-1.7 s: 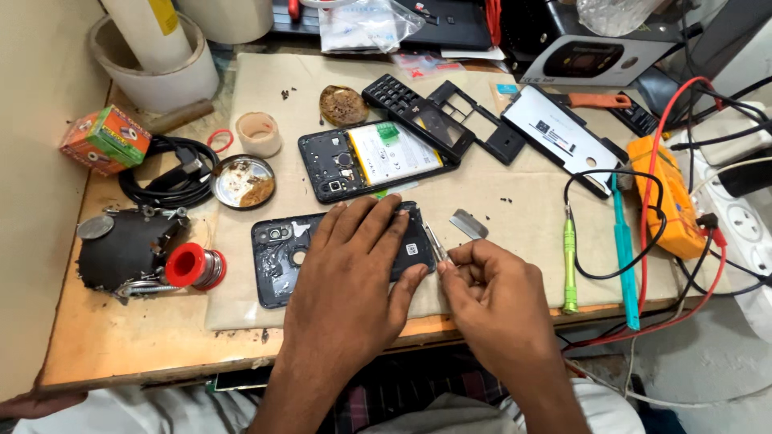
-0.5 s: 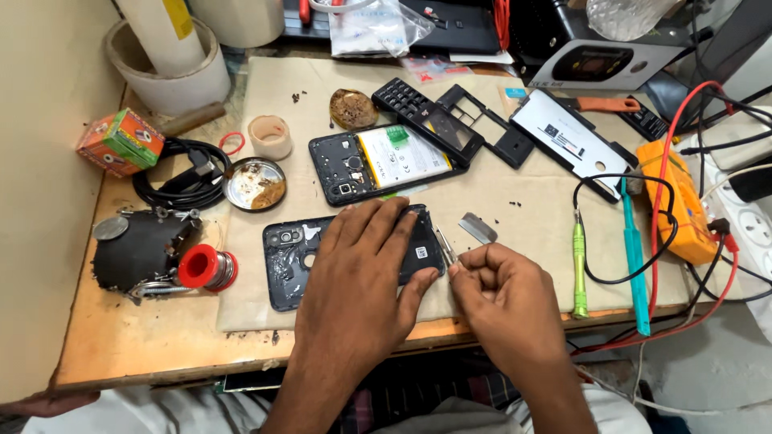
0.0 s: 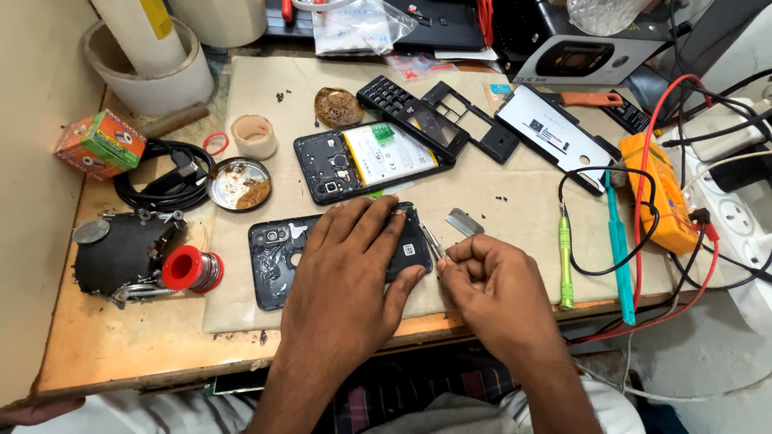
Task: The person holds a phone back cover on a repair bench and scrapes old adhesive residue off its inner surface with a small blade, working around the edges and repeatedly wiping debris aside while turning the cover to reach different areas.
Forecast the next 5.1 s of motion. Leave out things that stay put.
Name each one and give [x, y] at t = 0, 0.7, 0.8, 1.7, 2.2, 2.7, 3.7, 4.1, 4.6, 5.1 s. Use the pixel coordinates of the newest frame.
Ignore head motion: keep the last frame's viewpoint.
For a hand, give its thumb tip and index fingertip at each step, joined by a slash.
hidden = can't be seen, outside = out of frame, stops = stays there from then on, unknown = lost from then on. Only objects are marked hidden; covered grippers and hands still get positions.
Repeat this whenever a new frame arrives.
phone back cover: [338, 256] [336, 257] [336, 257] [355, 271] stops
metal tweezers: [438, 253] [435, 249] [435, 246] [472, 280] [473, 275] [459, 286] [459, 285] [459, 277] [455, 292] [449, 309]
left hand: [419, 271]/[395, 212] [416, 274]/[396, 214] [417, 274]/[395, 214] [422, 340]/[425, 262] [418, 341]/[422, 262] [418, 344]/[423, 264] [418, 342]/[420, 266] stops
right hand: [441, 266]/[442, 269] [437, 258]/[437, 265] [439, 257]/[438, 262] [481, 291]/[476, 274] [479, 282]/[478, 269] [469, 289]/[464, 275] [467, 285]/[466, 278] [467, 284]/[463, 275] [463, 285]/[465, 283] [459, 306]/[460, 300]

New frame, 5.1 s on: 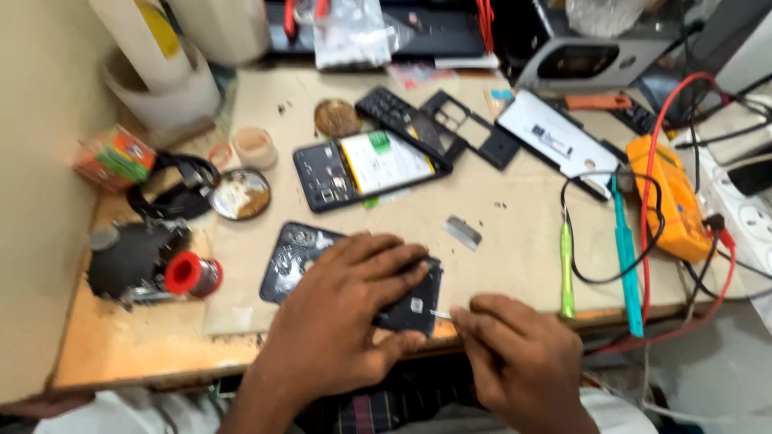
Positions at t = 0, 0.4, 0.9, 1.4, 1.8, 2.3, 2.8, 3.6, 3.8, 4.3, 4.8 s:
phone back cover: [351, 278] [351, 276] [353, 267] [364, 273] [481, 228] [418, 277] [398, 302] [348, 270] [348, 281] [346, 281] [341, 265]
metal tweezers: [452, 317] [458, 304] [493, 335] [495, 277] [501, 408] [461, 410] [431, 412] [520, 198] [520, 198] [538, 209] [473, 265]
small flat metal blade: [463, 231] [463, 231] [463, 231] [463, 231] [463, 231] [463, 231] [463, 231] [462, 221] [463, 230] [484, 172] [484, 172]
left hand: [417, 344]/[422, 270] [417, 344]/[421, 269] [416, 339]/[434, 312] [422, 345]/[431, 333] [357, 342]/[327, 316] [283, 329]/[267, 291] [276, 327]/[263, 285] [398, 326]/[373, 272] [397, 349]/[384, 283] [393, 385]/[418, 338] [402, 349]/[399, 300]
right hand: [462, 313]/[463, 308] [464, 326]/[460, 313] [467, 326]/[473, 309] [462, 267]/[457, 259] [469, 324]/[463, 292] [476, 369]/[462, 354] [449, 354]/[441, 329] [465, 230]/[473, 217] [470, 236]/[481, 223] [537, 223]/[542, 205] [473, 274]/[472, 259]

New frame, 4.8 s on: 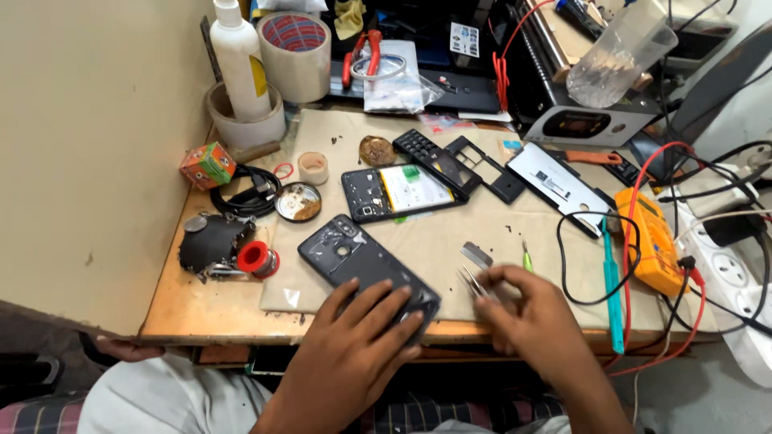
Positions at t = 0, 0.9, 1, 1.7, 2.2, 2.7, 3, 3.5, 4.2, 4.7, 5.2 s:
metal tweezers: [480, 291] [514, 262] [476, 288] [478, 312] [472, 306] [457, 288] [478, 308] [470, 303] [461, 295] [453, 289] [448, 286]
left hand: [414, 353]/[414, 311] [422, 321]/[418, 266] [425, 318]/[416, 270] [432, 330]/[424, 282] [431, 332]/[425, 286] [426, 330]/[426, 284] [423, 329]/[424, 284] [424, 332]/[425, 290] [419, 332]/[424, 290] stops
right hand: [480, 298]/[480, 286] [514, 274]/[517, 255] [482, 297]/[482, 278] [476, 321]/[480, 312] [476, 321]/[475, 312] [464, 300]/[459, 288] [487, 322]/[484, 305] [474, 315]/[472, 307] [463, 309]/[465, 300] [457, 301]/[460, 296] [453, 298]/[454, 294]

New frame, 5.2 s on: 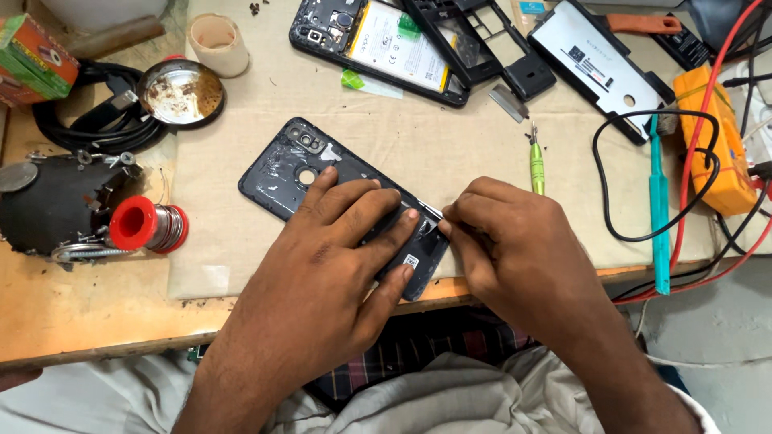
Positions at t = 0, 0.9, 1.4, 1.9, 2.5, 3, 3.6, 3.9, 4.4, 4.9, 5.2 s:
phone back cover: [344, 206] [365, 213] [371, 211] [381, 210] [385, 216] [392, 226] [374, 204] stops
metal tweezers: [440, 216] [478, 241] [453, 242] [459, 251] [455, 267] [464, 300] [472, 337] [467, 314] [474, 301] [449, 324] [442, 335]
small flat metal blade: [508, 102] [508, 102] [508, 102] [508, 102] [508, 102] [508, 102] [508, 102] [508, 102] [501, 94] [489, 102] [497, 82]
left hand: [404, 275]/[406, 219] [406, 313]/[406, 251] [397, 320]/[400, 270] [386, 321]/[398, 274] [379, 332]/[397, 281] [398, 352]/[407, 288] [448, 330]/[427, 280] [443, 345]/[435, 315] [470, 302]/[488, 298] [456, 295]/[470, 285] [441, 291]/[465, 289]
right hand: [448, 232]/[448, 225] [475, 257]/[462, 227] [487, 260]/[454, 234] [472, 272]/[462, 247] [465, 278]/[471, 266] [451, 303]/[452, 272] [493, 313]/[479, 296] [484, 327]/[481, 299] [506, 111]/[518, 101] [502, 114]/[501, 100] [501, 96]/[505, 81]

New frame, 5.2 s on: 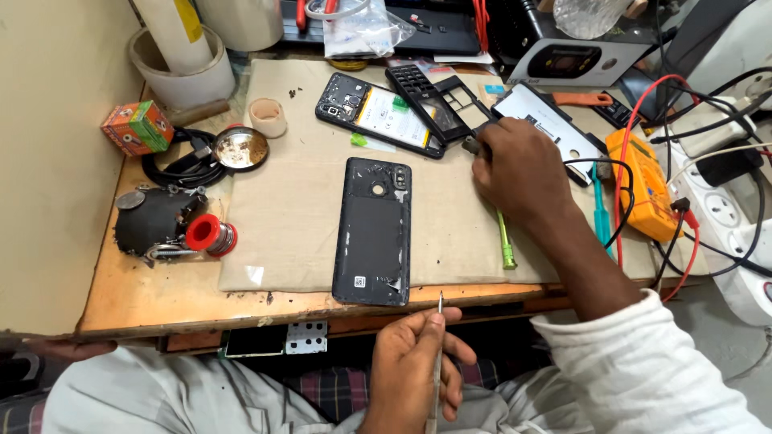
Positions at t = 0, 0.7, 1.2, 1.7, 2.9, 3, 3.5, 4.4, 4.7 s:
phone back cover: [373, 230] [373, 230] [373, 230] [373, 230] [383, 232] [382, 237] [386, 246] [383, 248] [394, 258]
metal tweezers: [437, 358] [437, 334] [437, 339] [436, 344] [471, 320] [471, 314] [478, 312] [471, 299] [483, 300]
small flat metal blade: [472, 145] [443, 306] [441, 302] [474, 207] [467, 174] stops
left hand: [434, 316]/[457, 318] [433, 321]/[459, 338] [441, 320]/[456, 351] [429, 337]/[452, 336] [410, 318]/[415, 272] [421, 321]/[417, 273] [443, 335]/[428, 284] [439, 336]/[425, 288] [437, 357]/[431, 302]
right hand: [478, 155]/[480, 144] [464, 334]/[455, 308] [471, 333]/[454, 307] [485, 229]/[492, 209] [473, 342]/[478, 313] [472, 334]/[477, 308] [478, 325]/[481, 313] [477, 316]/[478, 312] [482, 317]/[479, 303]

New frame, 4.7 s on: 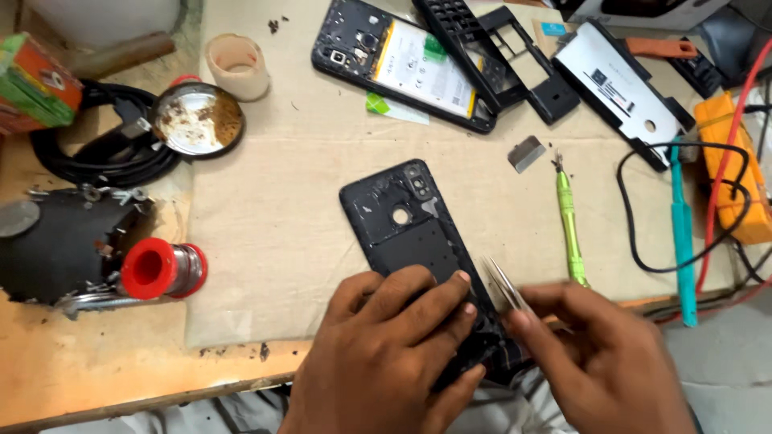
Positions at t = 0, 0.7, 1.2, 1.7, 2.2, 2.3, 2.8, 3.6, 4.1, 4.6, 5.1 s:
metal tweezers: [514, 297] [502, 314] [497, 306] [495, 302] [495, 301] [496, 301] [492, 297] [487, 290] [482, 284] [481, 280] [475, 262]
left hand: [472, 383]/[463, 312] [482, 394]/[463, 312] [472, 384]/[463, 317] [470, 383]/[463, 316] [465, 389]/[464, 320] [466, 389]/[463, 320] [465, 385]/[462, 321] [462, 384]/[459, 320] [459, 389]/[461, 320] stops
right hand: [513, 318]/[507, 299] [505, 334]/[511, 316] [504, 328]/[507, 316] [503, 328]/[507, 317] [505, 326]/[507, 313] [505, 325]/[506, 311] [500, 320]/[503, 309] [494, 309]/[498, 310] [492, 305]/[493, 305] [489, 298]/[493, 302] [485, 282]/[491, 286]

